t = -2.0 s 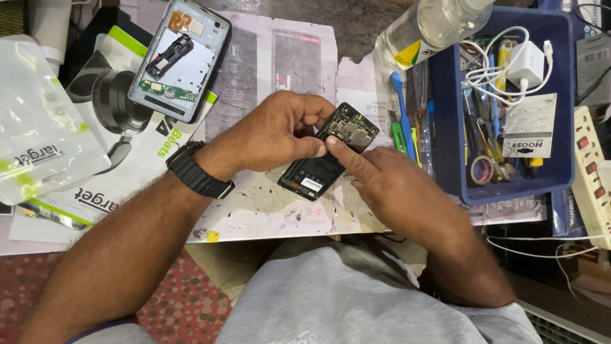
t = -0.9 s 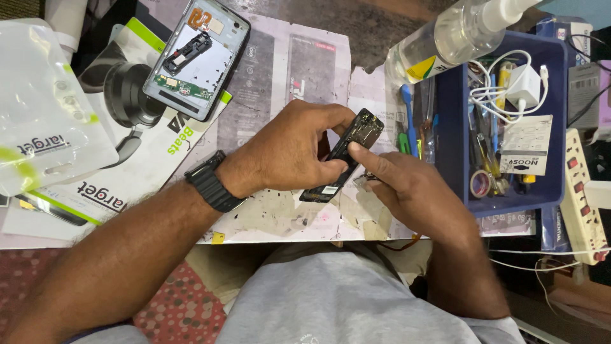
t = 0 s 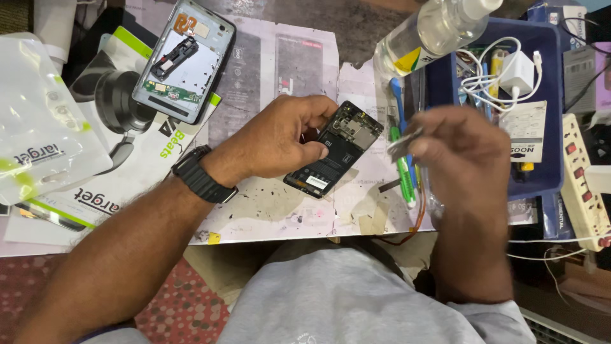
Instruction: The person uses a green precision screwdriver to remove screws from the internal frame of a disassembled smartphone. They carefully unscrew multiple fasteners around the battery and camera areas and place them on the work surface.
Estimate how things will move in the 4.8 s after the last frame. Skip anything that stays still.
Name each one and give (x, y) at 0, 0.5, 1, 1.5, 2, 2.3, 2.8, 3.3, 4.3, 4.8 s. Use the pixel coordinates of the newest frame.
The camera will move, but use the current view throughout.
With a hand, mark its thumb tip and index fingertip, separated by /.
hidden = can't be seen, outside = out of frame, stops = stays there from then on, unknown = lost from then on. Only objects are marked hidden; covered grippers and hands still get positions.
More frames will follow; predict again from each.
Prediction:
small metal motherboard cover plate: (405, 142) (348, 123) (347, 122) stops
left hand: (322, 152)/(343, 126) (320, 150)/(331, 123) (317, 149)/(328, 123) (318, 149)/(330, 120) (324, 127)/(322, 122) (326, 126)/(320, 123) (326, 126)/(324, 122) (338, 125)/(327, 123) (331, 113)/(322, 111) (333, 118)/(322, 117)
right hand: (416, 144)/(418, 127) (354, 127)/(357, 106) (348, 118)/(351, 102) (344, 119)/(347, 100) (341, 115)/(342, 96) (344, 112)/(345, 94) (350, 125)/(345, 103) (352, 123)/(342, 106) (367, 122)/(349, 109) (358, 121)/(346, 118)

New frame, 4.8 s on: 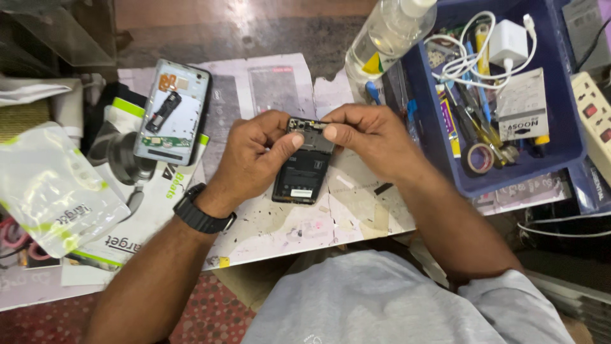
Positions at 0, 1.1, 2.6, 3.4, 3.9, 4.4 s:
opened black smartphone with exposed battery: (304, 161) (299, 166) (292, 181) stops
small metal motherboard cover plate: (311, 135) (306, 136) (299, 151) stops
left hand: (301, 138)/(294, 137) (304, 139)/(297, 132) (288, 148)/(279, 135) (277, 97)/(265, 117) (261, 97)/(250, 115) (257, 100)/(251, 112)
right hand: (329, 134)/(319, 133) (315, 129)/(312, 134) (304, 146)/(308, 140) (411, 152)/(415, 135) (407, 169)/(402, 153) (405, 153)/(401, 133)

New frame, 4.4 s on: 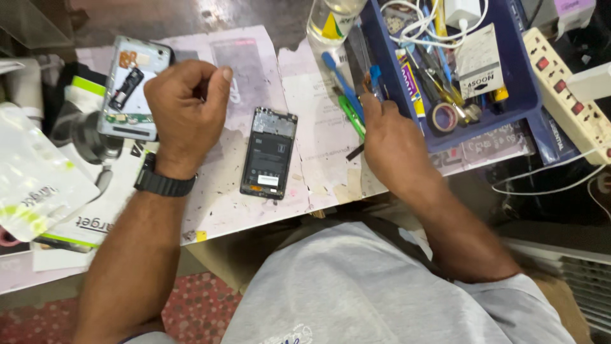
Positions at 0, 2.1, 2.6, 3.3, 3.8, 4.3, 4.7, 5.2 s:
green precision screwdriver: hidden (207, 51) (132, 45) (144, 50) (243, 49) (248, 60) (248, 64) (237, 69)
left hand: (225, 70)/(220, 84) (97, 24)/(79, 27) unknown
right hand: (374, 120)/(370, 102) (207, 53)/(212, 30) (137, 46)/(123, 0) (147, 47)/(134, 3) (244, 49)/(259, 7) (246, 58)/(258, 25) (250, 61)/(261, 33) (238, 72)/(248, 44)

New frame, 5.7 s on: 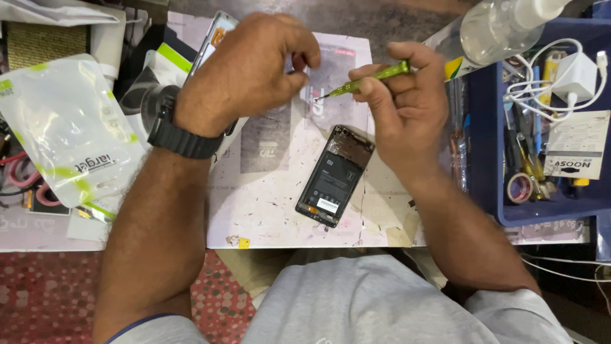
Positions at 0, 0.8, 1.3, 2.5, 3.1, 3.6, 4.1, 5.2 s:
green precision screwdriver: (367, 80) (379, 70) (365, 92) (413, 76) (410, 81) (408, 81) (414, 143) (432, 155)
left hand: (304, 76)/(314, 62) (303, 90)/(315, 83) (296, 72)/(301, 62) (350, 107)/(341, 94) (355, 110)/(339, 96) (348, 110)/(337, 92) (322, 103)/(322, 93) (345, 148)/(329, 120)
right hand: (366, 81)/(393, 58) (381, 62)/(405, 36) (359, 88)/(382, 62) (422, 74)/(456, 49) (411, 85)/(447, 59) (405, 87)/(447, 64) (411, 140)/(449, 116) (438, 157)/(478, 131)

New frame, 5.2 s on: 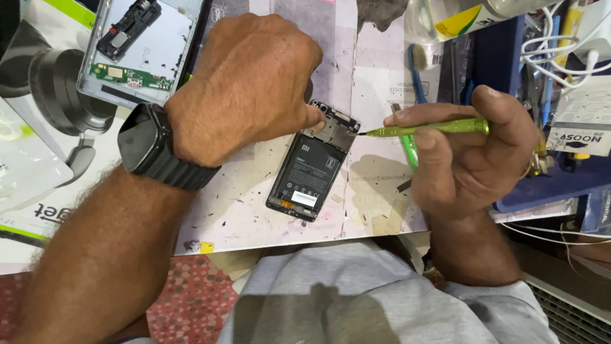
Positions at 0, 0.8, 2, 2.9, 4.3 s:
green precision screwdriver: (425, 129) (385, 146) (372, 142) (355, 150) (354, 143)
right hand: (430, 130)/(489, 101) (381, 143)/(417, 117) (369, 139)/(400, 110) (369, 147)/(367, 141) (369, 141)/(365, 135)

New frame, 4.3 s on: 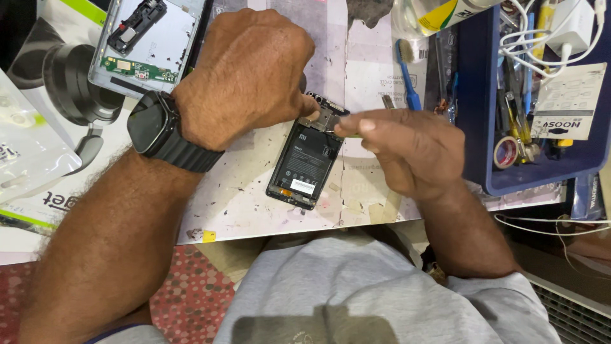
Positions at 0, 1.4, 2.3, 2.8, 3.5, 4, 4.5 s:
green precision screwdriver: (351, 133) (352, 131) (343, 134) (342, 134) (334, 16) (312, 11) (326, 29)
right hand: (365, 130)/(362, 124) (358, 125)/(364, 115) (345, 138)/(351, 124) (339, 137)/(352, 120) (330, 19)/outside outside (319, 22)/outside

